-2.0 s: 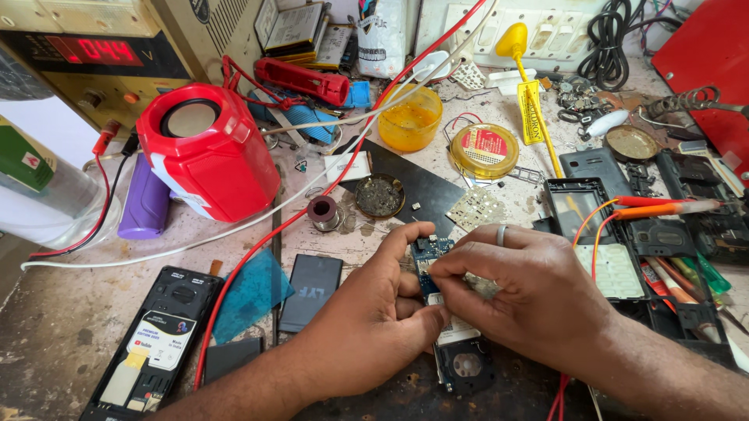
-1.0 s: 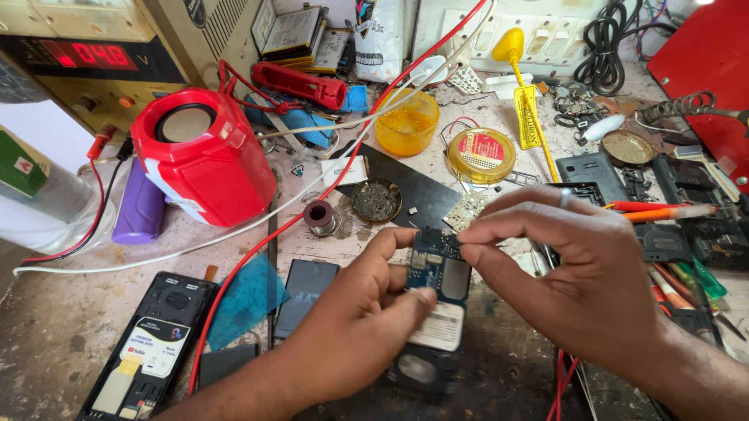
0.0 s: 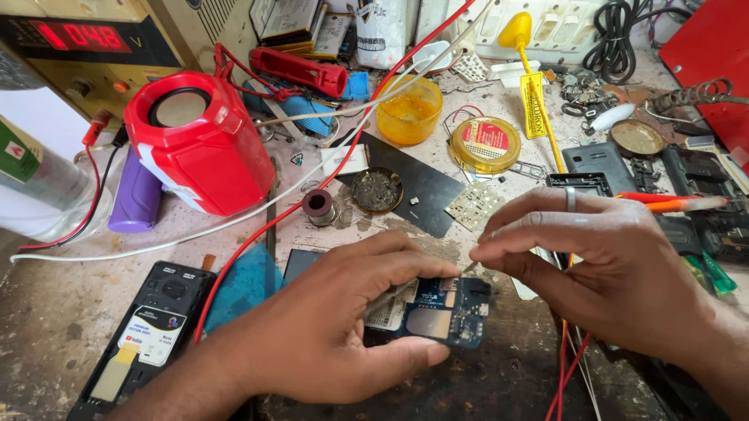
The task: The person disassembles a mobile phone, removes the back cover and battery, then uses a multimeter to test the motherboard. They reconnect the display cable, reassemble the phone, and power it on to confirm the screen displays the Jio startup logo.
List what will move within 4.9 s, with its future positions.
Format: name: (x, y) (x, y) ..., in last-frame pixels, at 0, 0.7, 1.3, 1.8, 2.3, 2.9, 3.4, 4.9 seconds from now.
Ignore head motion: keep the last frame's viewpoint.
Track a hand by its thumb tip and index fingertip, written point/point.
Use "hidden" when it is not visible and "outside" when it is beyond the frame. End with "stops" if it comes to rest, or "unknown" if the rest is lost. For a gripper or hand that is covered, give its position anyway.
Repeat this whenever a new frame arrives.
blue phone motherboard with display: (415, 309) (421, 316) (423, 326) (425, 330) (427, 338) stops
small SIM card: (472, 267) (468, 294) (464, 303) hidden hidden hidden hidden hidden
left hand: (433, 363)/(454, 272) (431, 375)/(467, 280) (429, 381)/(470, 288) (429, 387)/(475, 292) (426, 395)/(476, 302) (426, 393)/(480, 302) stops
right hand: (496, 268)/(477, 251) (504, 294)/(478, 284) (508, 304)/(480, 295) (523, 301)/(488, 301) (513, 324)/(486, 319) (521, 322)/(485, 316) stops

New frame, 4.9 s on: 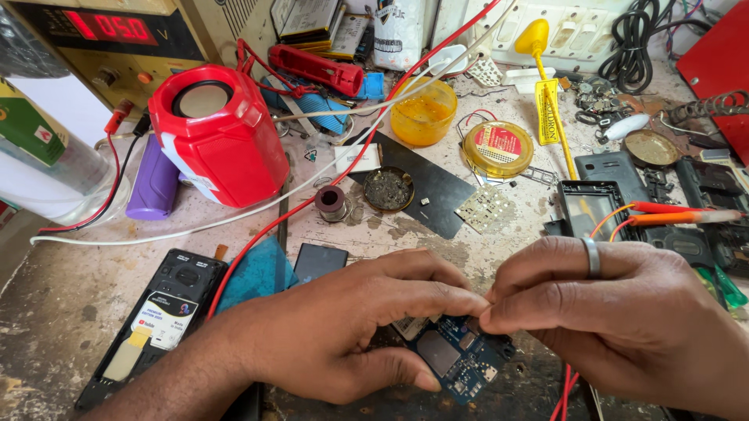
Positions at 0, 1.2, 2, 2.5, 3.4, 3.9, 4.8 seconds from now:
blue phone motherboard with display: (432, 340) (433, 342) (433, 342) (441, 336) (442, 328) (441, 332) (438, 334)
left hand: (434, 394)/(488, 307) (434, 396)/(490, 311) (434, 396)/(490, 311) (443, 393)/(497, 300) (452, 381)/(479, 290) (448, 389)/(484, 294) (445, 389)/(479, 296)
right hand: (531, 329)/(493, 322) (534, 328)/(497, 329) (535, 330)/(497, 328) (542, 322)/(508, 310) (553, 317)/(510, 298) (555, 318)/(511, 304) (551, 319)/(507, 308)

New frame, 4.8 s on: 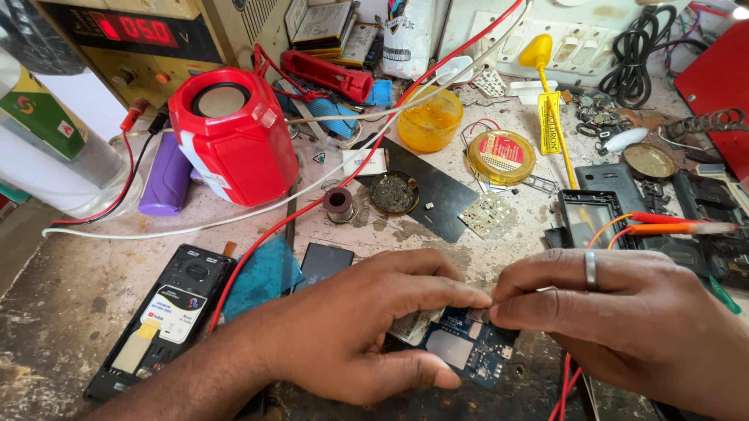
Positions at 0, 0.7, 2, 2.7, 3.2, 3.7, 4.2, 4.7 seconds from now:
blue phone motherboard with display: (439, 336) (401, 203) (377, 176) (357, 192) (421, 255) (458, 279) stops
black LYF phone battery: (324, 264) (324, 264) hidden (417, 309) (415, 314) (413, 321) stops
small SIM card: (480, 315) (476, 289) hidden hidden (452, 228) (456, 246) (441, 257) (437, 262)
left hand: (444, 389)/(479, 300) (408, 228)/(420, 160) (410, 194)/(393, 132) (367, 170)/(373, 140) (425, 246)/(426, 204) (428, 251)/(450, 203) (423, 264)/(440, 198) (421, 269)/(436, 196)
right hand: (549, 325)/(506, 313) (491, 294)/(479, 278) (365, 288)/(360, 269) (392, 267)/(386, 250) (468, 242)/(457, 218) (471, 265)/(466, 235) (464, 282)/(458, 255) (464, 281)/(457, 263)

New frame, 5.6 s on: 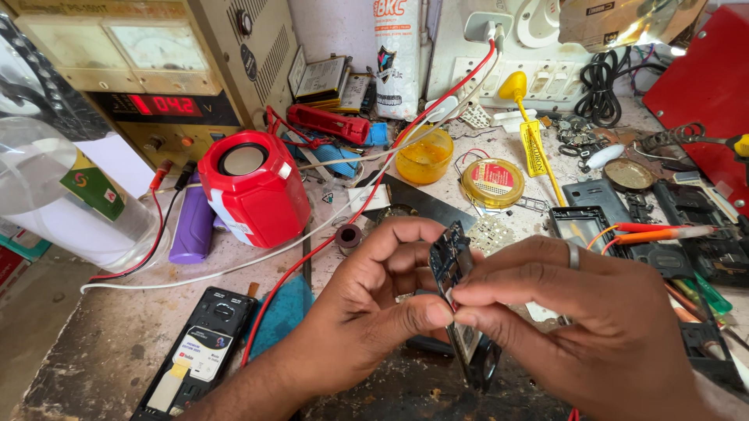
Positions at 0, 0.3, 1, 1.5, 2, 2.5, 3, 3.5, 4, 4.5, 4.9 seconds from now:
blue phone motherboard with display: (463, 306) (470, 326) (467, 329) (468, 329) (468, 332) (475, 340) (468, 327) (474, 324) (476, 329) stops
small SIM card: (453, 304) (456, 314) hidden hidden hidden hidden (450, 276) (456, 287) stops
left hand: (441, 307)/(447, 234) (440, 320)/(452, 250) (433, 305)/(451, 245) (435, 307)/(450, 246) (432, 306)/(448, 249) (444, 324)/(465, 264) (450, 312)/(478, 262) (465, 330)/(490, 296) (462, 334)/(483, 307) (465, 326)/(490, 289) (466, 329)/(491, 298)
right hand: (475, 322)/(470, 287) (477, 332)/(476, 281) (478, 324)/(461, 292) (474, 319)/(460, 285) (478, 312)/(458, 286) (461, 308)/(478, 274) (472, 286)/(474, 231) (467, 300)/(457, 255) (469, 301)/(459, 261) (471, 295)/(455, 250) (475, 295)/(458, 249)

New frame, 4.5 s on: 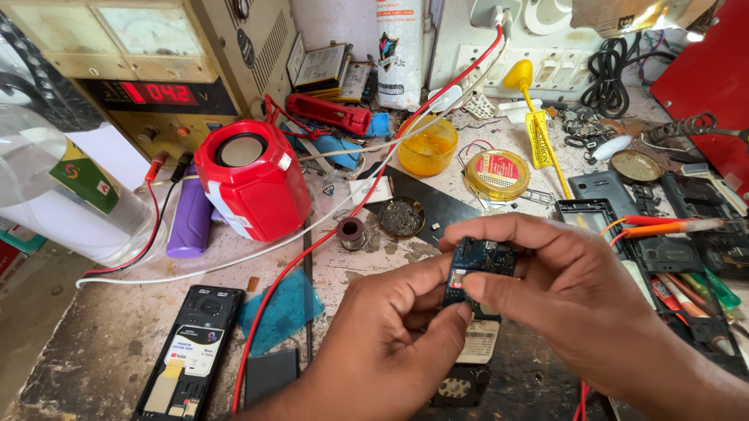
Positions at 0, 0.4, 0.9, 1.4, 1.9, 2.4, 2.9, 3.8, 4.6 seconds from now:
blue phone motherboard with display: (473, 323) (475, 325) (475, 326) (478, 325) (468, 324) (469, 325) (451, 315) (436, 340) (414, 237)
left hand: (469, 320)/(493, 283) (469, 324)/(495, 292) (466, 324)/(490, 291) (469, 323)/(487, 298) (464, 319)/(486, 288) (463, 324)/(490, 297) (453, 315)/(451, 256) (432, 307)/(428, 314) (415, 260)/(399, 164)
right hand: (474, 288)/(458, 243) (477, 289)/(461, 242) (474, 287)/(459, 249) (473, 290)/(455, 253) (472, 288)/(455, 242) (473, 289)/(457, 250) (469, 280)/(452, 241) (472, 301)/(454, 217) (527, 218)/(519, 209)

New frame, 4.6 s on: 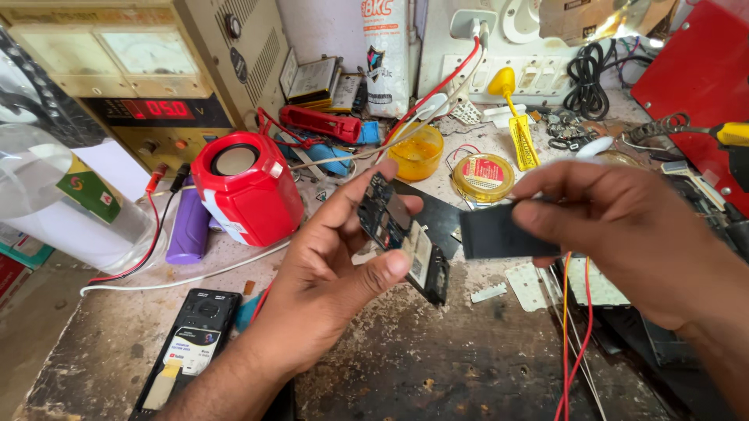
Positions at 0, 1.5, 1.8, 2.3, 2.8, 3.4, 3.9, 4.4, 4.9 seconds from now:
blue phone motherboard with display: (404, 239) (417, 258) (418, 252) (445, 302) (411, 231) (409, 237) (406, 245) stops
black LYF phone battery: (509, 230) (440, 268) (427, 255) hidden hidden hidden hidden hidden hidden
left hand: (404, 260)/(389, 169) (439, 311)/(429, 215) (429, 303)/(413, 208) (422, 306)/(449, 217) (431, 279)/(370, 194) (428, 276)/(401, 193) (422, 282)/(413, 224) (421, 277)/(413, 221) (423, 269)/(411, 218)
right hand: (516, 219)/(508, 210) (446, 325)/(446, 246) (470, 310)/(441, 251) (451, 277)/(449, 246) (456, 246)/(450, 224) (449, 263)/(441, 247) (443, 276)/(440, 260) stops

